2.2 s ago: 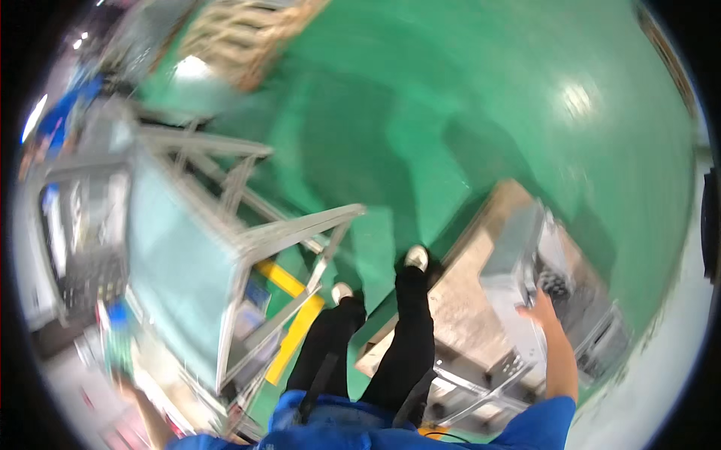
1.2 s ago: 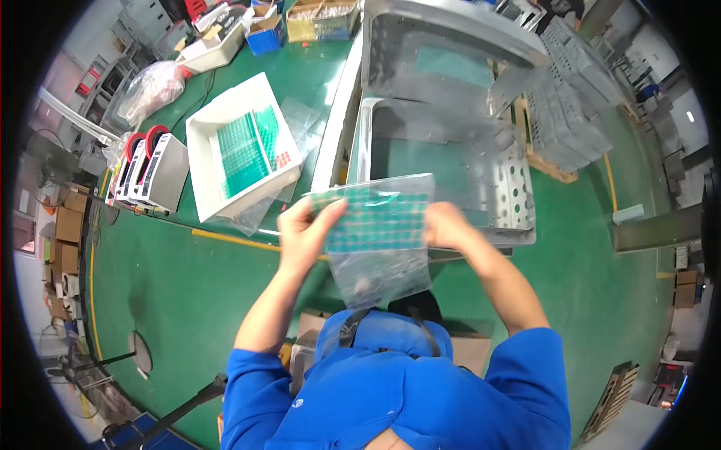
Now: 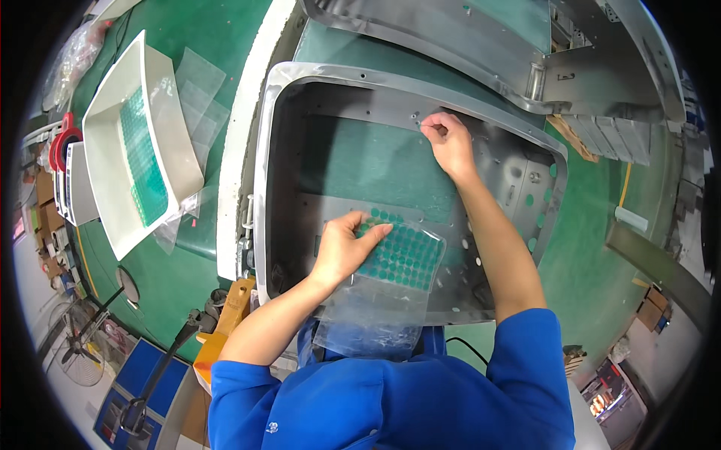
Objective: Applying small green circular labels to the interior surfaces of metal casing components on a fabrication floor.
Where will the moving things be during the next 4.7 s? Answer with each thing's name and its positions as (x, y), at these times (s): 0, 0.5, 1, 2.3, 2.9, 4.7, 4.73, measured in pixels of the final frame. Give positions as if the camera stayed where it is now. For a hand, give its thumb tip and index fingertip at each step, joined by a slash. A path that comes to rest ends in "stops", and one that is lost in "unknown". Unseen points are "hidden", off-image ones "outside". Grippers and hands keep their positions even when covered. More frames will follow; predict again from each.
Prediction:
clear sheet of green dot labels: (394, 259) (399, 258) (399, 254) (415, 276) (410, 261) (406, 285) (404, 294)
small green round label: hidden hidden hidden (431, 239) (469, 182) (474, 186) (474, 186)
left hand: (387, 228)/(377, 230) (394, 228)/(384, 231) (394, 227)/(385, 229) (414, 238)/(406, 240) (404, 225)/(393, 230) (384, 251)/(378, 249) (383, 259)/(377, 255)
right hand: (425, 129)/(426, 124) (422, 125)/(422, 122) (421, 126)/(421, 123) (437, 237)/(438, 233) (470, 181)/(470, 180) (446, 217)/(445, 203) (436, 237)/(436, 225)

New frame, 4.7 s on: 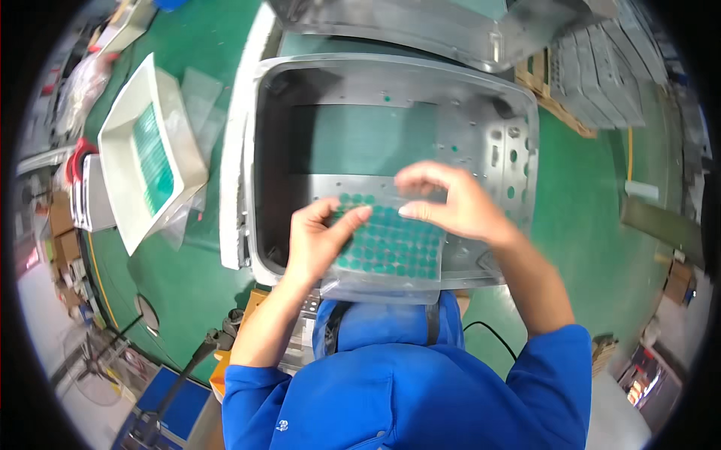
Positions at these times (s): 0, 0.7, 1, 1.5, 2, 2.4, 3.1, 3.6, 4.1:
clear sheet of green dot labels: (389, 244) (362, 305) (370, 288) (373, 286) (373, 286) (373, 286) (374, 301) (380, 303) (391, 292)
small green round label: hidden (349, 260) (392, 184) (392, 180) (390, 182) (388, 183) stops
small green round label: hidden hidden hidden hidden hidden hidden (343, 275) (356, 269) (396, 205)
left hand: (362, 207)/(357, 206) (344, 271)/(344, 267) (342, 262)/(341, 261) (342, 264)/(340, 260) (342, 265)/(339, 260) (342, 267)/(339, 260) (346, 279)/(349, 273) (359, 274)/(358, 272) (353, 271)/(352, 272)
right hand: (413, 183)/(412, 174) (360, 266)/(358, 264) (394, 184)/(393, 183) (395, 181)/(396, 180) (394, 181)/(395, 181) (391, 183)/(394, 179) (369, 274)/(366, 267) (374, 266)/(373, 262) (407, 201)/(406, 200)

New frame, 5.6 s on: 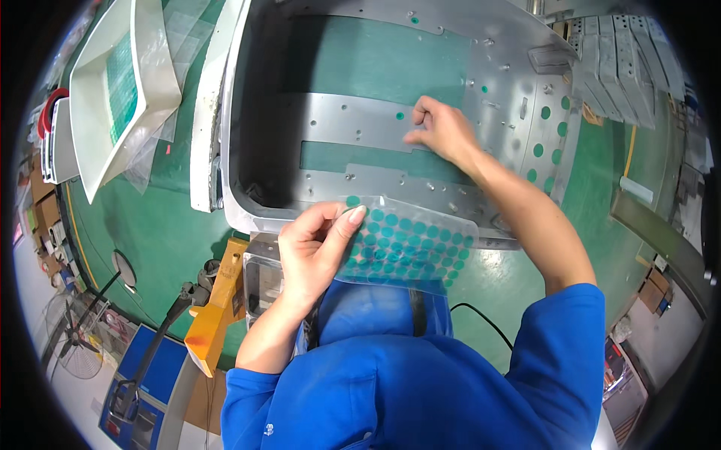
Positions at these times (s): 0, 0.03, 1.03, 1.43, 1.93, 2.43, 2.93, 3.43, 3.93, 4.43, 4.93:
clear sheet of green dot labels: (406, 245) (403, 244) (319, 235) (350, 219) (345, 242) (347, 245) (348, 244) (348, 243) (349, 242) (345, 245) (309, 259)
left hand: (353, 215)/(351, 216) (351, 215)/(349, 217) (290, 195)/(291, 187) (305, 204)/(299, 193) (307, 220)/(301, 203) (308, 222)/(301, 203) (306, 218)/(300, 206) (308, 219)/(302, 203) (306, 219)/(301, 202) (302, 214)/(295, 204) (265, 248)/(254, 236)
right hand: (415, 130)/(419, 122) (416, 127)/(420, 118) (304, 175)/(295, 169) (308, 45)/(311, 41) (297, 51)/(299, 50) (294, 50)/(299, 50) (298, 49)/(299, 50) (298, 53)/(300, 51) (297, 53)/(302, 50) (312, 75)/(295, 58) (356, 265)/(357, 224)

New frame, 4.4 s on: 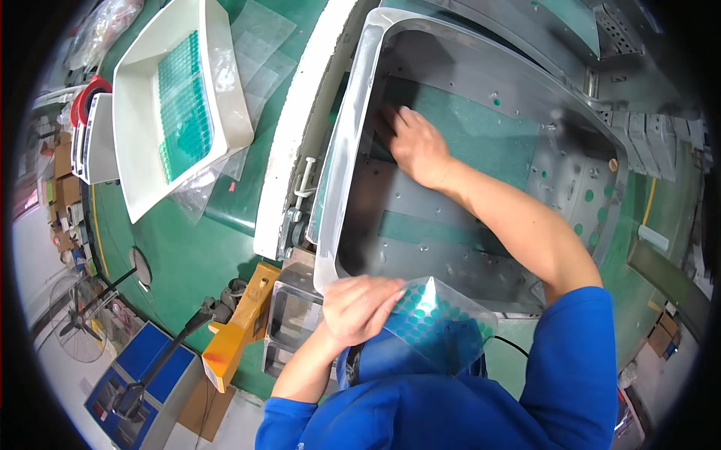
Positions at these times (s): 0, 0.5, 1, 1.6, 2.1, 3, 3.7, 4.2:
clear sheet of green dot labels: (437, 322) (411, 335) (424, 360) (426, 359) (436, 366) (403, 338) (381, 343) (390, 341)
small green round label: hidden hidden hidden hidden (446, 337) (440, 246) (421, 241) (420, 241)
left hand: (398, 290)/(395, 282) (372, 324)/(362, 313) (408, 348)/(394, 338) (416, 350)/(411, 343) (422, 349)/(421, 343) (370, 320)/(364, 319) (345, 328)/(339, 328) (355, 329)/(349, 328)
right hand: (397, 138)/(381, 116) (449, 341)/(455, 310) (454, 355)/(459, 333) (448, 356)/(450, 343) (460, 344)/(463, 341) (447, 247)/(447, 244) (432, 242)/(433, 241) (430, 241)/(432, 238)

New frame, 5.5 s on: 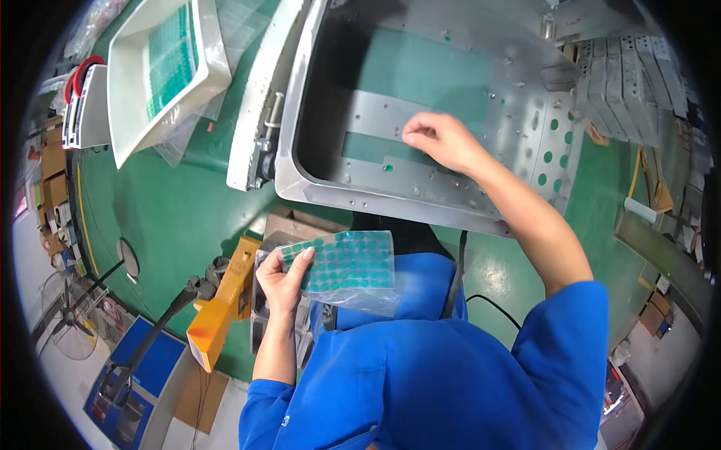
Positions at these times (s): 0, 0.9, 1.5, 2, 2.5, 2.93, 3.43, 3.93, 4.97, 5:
gray metal casing: (426, 115) (485, 37) (441, 115) stops
clear sheet of green dot labels: (344, 265) (325, 29) (369, 37) (457, 101) (434, 95) (430, 81) (431, 79) (431, 76) (449, 151) (450, 153)
small green round label: hidden hidden hidden hidden (455, 46) (444, 7) (441, 12) (441, 12) (441, 3) (441, 3)
left hand: (307, 251)/(303, 253) outside (313, 14)/(315, 22) (438, 74)/(422, 63) (416, 68)/(404, 73) (403, 55)/(394, 59) (405, 53)/(397, 57) (405, 49)/(398, 53) (428, 123)/(416, 127) (430, 124)/(418, 128)
right hand: (405, 145)/(408, 133) (596, 147)/(580, 132) (570, 126)/(547, 121) (497, 83)/(495, 65) (468, 59)/(468, 50) (455, 14)/(455, 12) (451, 15)/(451, 16) (448, 15)/(450, 16) (486, 124)/(490, 120) (487, 127)/(491, 123)

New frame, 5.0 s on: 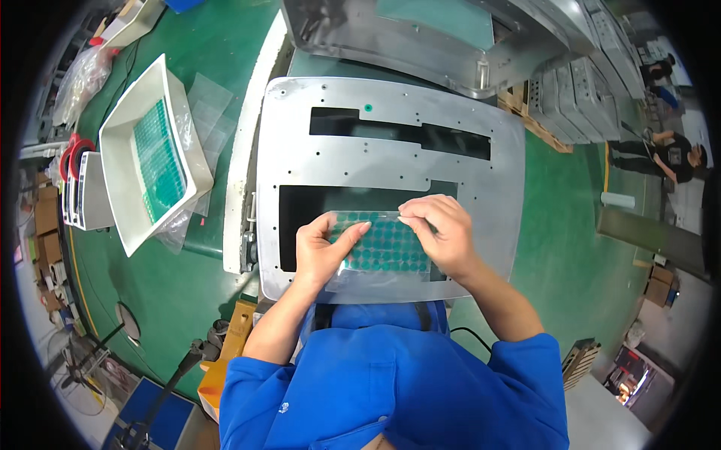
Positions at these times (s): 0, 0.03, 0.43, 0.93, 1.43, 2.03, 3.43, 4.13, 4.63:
clear sheet of green dot labels: (381, 244) (382, 245) (383, 235) (385, 234) (384, 234) (374, 270) (387, 258) (391, 299) (407, 337)
small green round label: (400, 215) (401, 216) (416, 155) stops
small green round label: hidden hidden hidden hidden hidden (363, 238) (401, 175) stops
left hand: (363, 225)/(356, 228) (365, 225)/(358, 228) (364, 215)/(355, 221) (365, 215)/(359, 217) (363, 215)/(357, 217) (357, 247)/(355, 242) (369, 233)/(366, 235) (373, 268)/(369, 263) (396, 306)/(396, 303)
right hand: (407, 218)/(410, 214) (408, 219)/(411, 216) (423, 156)/(423, 156) (419, 153)/(420, 156) (414, 156)/(421, 150) (375, 240)/(373, 231) (410, 172)/(409, 175) (386, 271)/(383, 261) (417, 309)/(418, 299)

